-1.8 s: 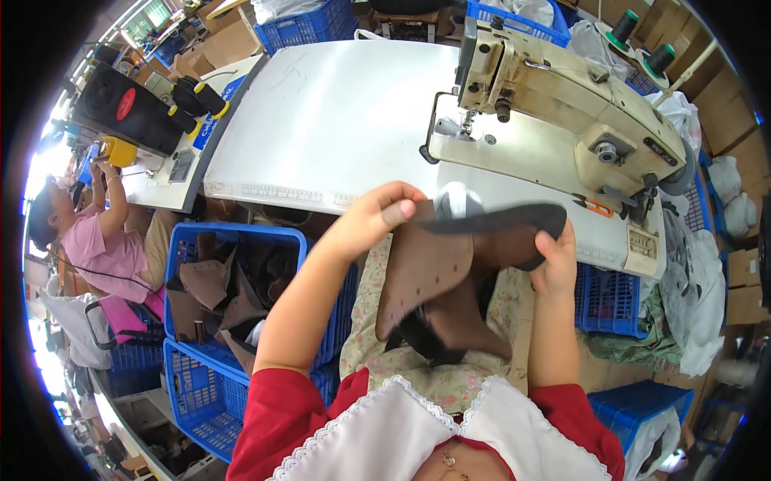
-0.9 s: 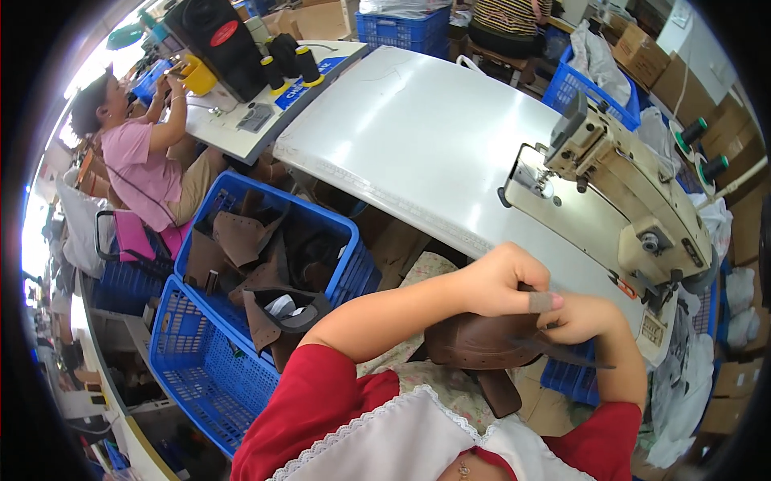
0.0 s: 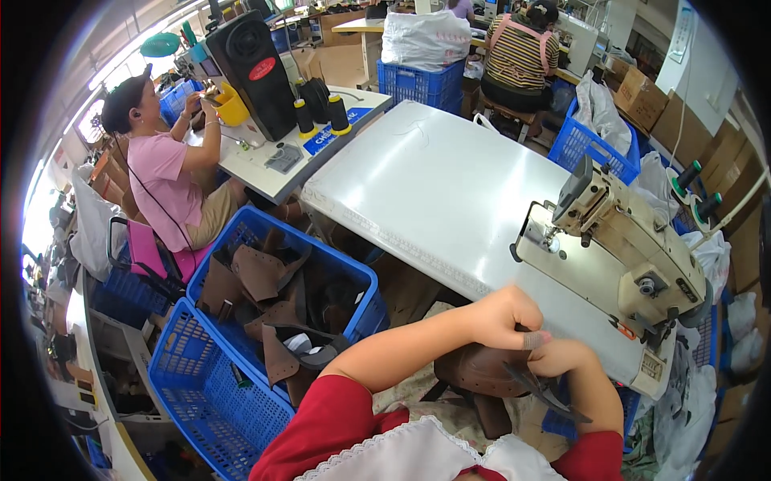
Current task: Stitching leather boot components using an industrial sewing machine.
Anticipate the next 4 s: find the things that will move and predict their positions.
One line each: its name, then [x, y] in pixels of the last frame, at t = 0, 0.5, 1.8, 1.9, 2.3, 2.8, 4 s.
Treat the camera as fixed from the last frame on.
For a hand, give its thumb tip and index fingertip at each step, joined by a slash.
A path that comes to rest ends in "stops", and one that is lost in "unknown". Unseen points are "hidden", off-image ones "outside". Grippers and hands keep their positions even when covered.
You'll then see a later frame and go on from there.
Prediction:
brown leather boot upper with dark trim: [488, 375] [496, 383] [507, 317] [505, 319] [499, 291] [494, 291] [507, 285]
left hand: [545, 342]/[520, 337] [556, 349]/[531, 337] [519, 292]/[509, 267] [518, 295]/[511, 264] [520, 262]/[506, 243] [517, 262]/[496, 238] [522, 255]/[498, 238]
right hand: [521, 368]/[518, 372] [501, 371]/[488, 374] [560, 314]/[557, 303] [560, 317]/[556, 305] [546, 299]/[546, 291] [534, 274]/[540, 273] [554, 259]/[556, 259]

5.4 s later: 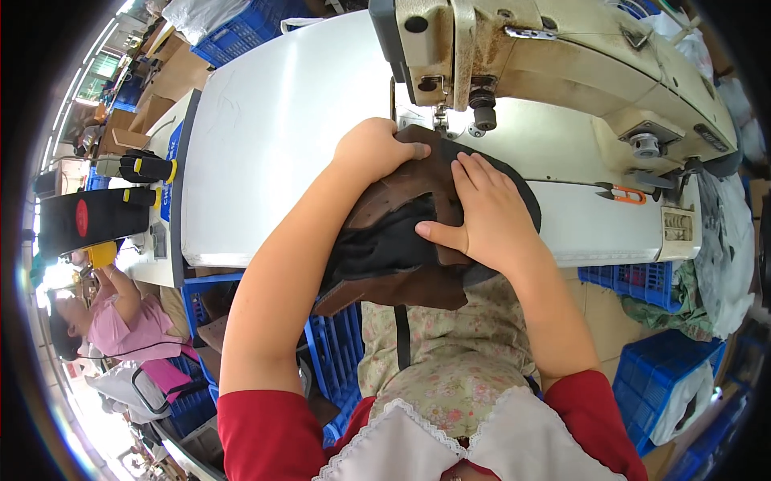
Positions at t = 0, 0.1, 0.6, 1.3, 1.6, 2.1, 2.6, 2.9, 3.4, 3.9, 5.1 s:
brown leather boot upper with dark trim: [412, 222] [410, 223] [412, 225] [411, 223] [408, 212] [408, 214] [410, 211] [409, 210] [409, 216] [411, 217] [404, 206]
left hand: [428, 158]/[392, 156] [425, 156]/[391, 157] [424, 154]/[388, 157] [424, 151]/[388, 153] [424, 140]/[389, 142] [427, 136]/[390, 137] [428, 137]/[391, 135] [428, 134]/[392, 135] [420, 131]/[400, 131] [419, 132]/[401, 131] [424, 132]/[388, 134]
right hand: [418, 231]/[461, 163] [418, 231]/[465, 163] [425, 227]/[461, 157] [425, 222]/[460, 156] [425, 205]/[460, 143] [427, 200]/[461, 137] [428, 197]/[462, 136] [427, 196]/[462, 138] [418, 199]/[458, 150] [418, 200]/[458, 151] [424, 196]/[456, 139]

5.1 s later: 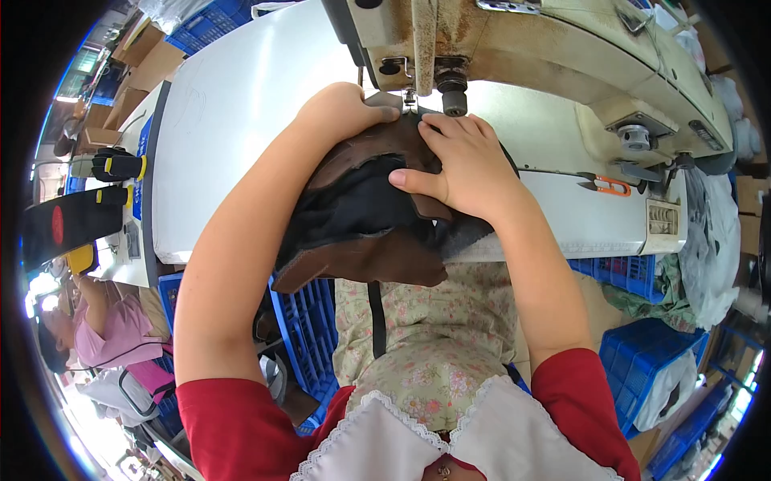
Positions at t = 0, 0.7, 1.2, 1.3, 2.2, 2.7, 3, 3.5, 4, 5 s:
brown leather boot upper with dark trim: [373, 195] [371, 194] [372, 183] [369, 182] [402, 211] [347, 165] [343, 165] [341, 169] [334, 167] [326, 132]
left hand: [396, 116]/[358, 118] [392, 141]/[352, 119] [389, 126]/[360, 111] [389, 124]/[358, 109] [399, 161]/[383, 152] [445, 174]/[431, 134] [430, 183]/[416, 153] [441, 165]/[407, 136] [443, 169]/[411, 136] [411, 162]/[398, 126]
right hand: [393, 184]/[430, 123] [400, 173]/[435, 129] [398, 156]/[434, 125] [396, 153]/[432, 124] [407, 154]/[422, 120] [455, 130]/[445, 114] [447, 125]/[443, 116] [447, 126]/[443, 116] [448, 131]/[444, 122] [430, 146]/[434, 124]

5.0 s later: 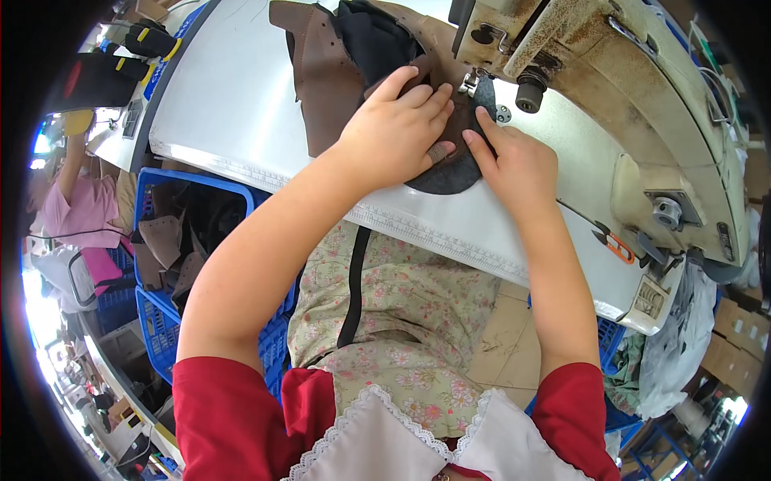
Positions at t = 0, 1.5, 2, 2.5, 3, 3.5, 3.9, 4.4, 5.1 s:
brown leather boot upper with dark trim: [373, 78] [387, 57] [388, 46] [390, 45] [388, 38] [385, 36] [387, 38] [390, 42] [383, 41]
gray sewing machine handwheel: [728, 273] [728, 273] [728, 273] [728, 273] [728, 273] [728, 273] [728, 273] [728, 273] [721, 242]
left hand: [444, 143]/[447, 103] [441, 125]/[444, 96] [441, 113]/[447, 86] [436, 112]/[448, 87] [436, 112]/[444, 87] [435, 112]/[441, 88] [434, 111]/[441, 87] [379, 121]/[436, 97] [380, 100]/[434, 97]
right hand: [469, 135]/[480, 118] [471, 134]/[476, 115] [470, 128]/[477, 111] [467, 129]/[476, 113] [465, 128]/[474, 111] [465, 129]/[471, 111] [465, 129]/[474, 113] [531, 191]/[536, 173] [724, 271]/[712, 249]

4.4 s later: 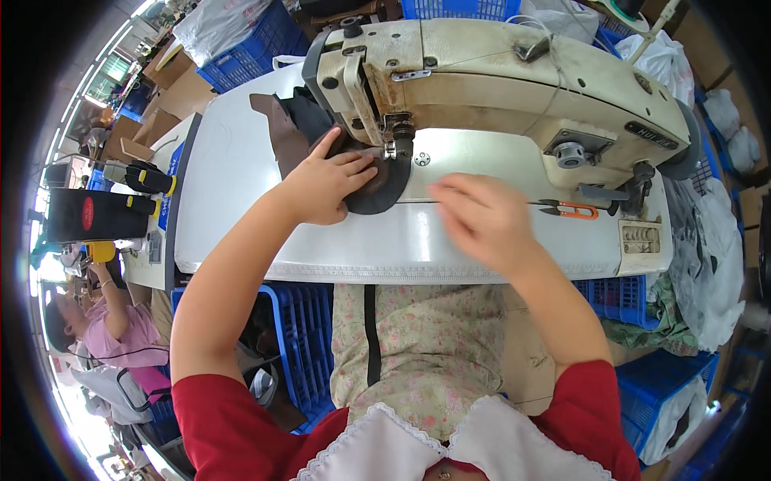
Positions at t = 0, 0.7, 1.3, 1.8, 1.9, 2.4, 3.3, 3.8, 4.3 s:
brown leather boot upper with dark trim: [323, 142] [319, 142] [318, 142] [323, 139] [323, 138] [320, 143] [317, 149] [321, 154] [279, 175]
orange thread snips: [572, 209] [572, 209] [572, 209] [572, 209] [572, 209] [560, 203] [346, 154] [384, 167] [369, 194]
left hand: [340, 203]/[372, 168] [335, 186]/[372, 168] [334, 189]/[371, 169] [338, 188]/[374, 168] [342, 186]/[376, 167] [350, 186]/[377, 168] [378, 180]/[387, 152] [370, 191]/[372, 176] [309, 219]/[326, 198]
right hand: [451, 205]/[446, 191] [696, 162]/[678, 152] [686, 165]/[682, 159] [688, 158]/[683, 158] [687, 159]/[687, 157] [569, 218]/[568, 200] [324, 156]/[382, 98] [391, 166]/[397, 143] [368, 206]/[375, 186]

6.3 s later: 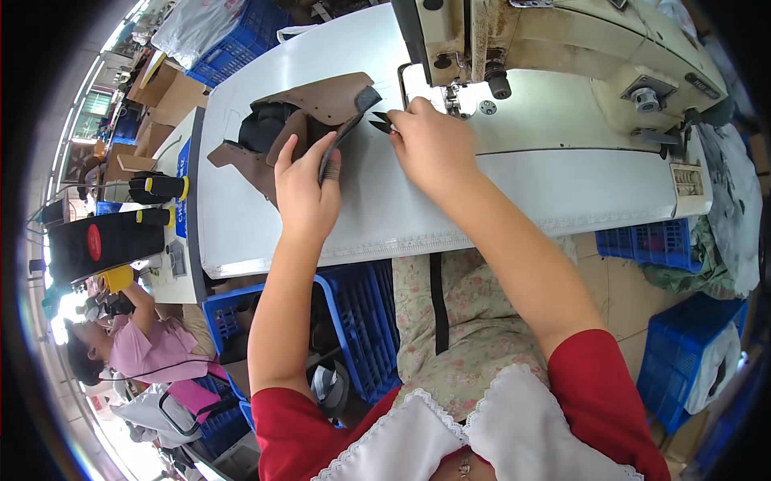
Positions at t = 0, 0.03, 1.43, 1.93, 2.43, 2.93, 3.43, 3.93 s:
brown leather boot upper with dark trim: [295, 132] [296, 132] [286, 152] [288, 150] [289, 152] [272, 217] [331, 226] [360, 213]
orange thread snips: [385, 124] [385, 124] [366, 108] [362, 107] [420, 146] [667, 167] [692, 192] [692, 192]
left hand: [332, 153]/[333, 135] [332, 153]/[334, 135] [312, 196]/[316, 170] [312, 197]/[318, 171] [317, 204]/[322, 171] [317, 253]/[305, 208] [410, 264]/[393, 206] [403, 294]/[397, 244]
right hand: [399, 134]/[397, 122] [397, 135]/[396, 123] [387, 123]/[386, 121] [379, 119]/[379, 121] [438, 164]/[434, 146] [667, 175]/[664, 164] [477, 213]/[459, 198] [436, 158]/[422, 150]

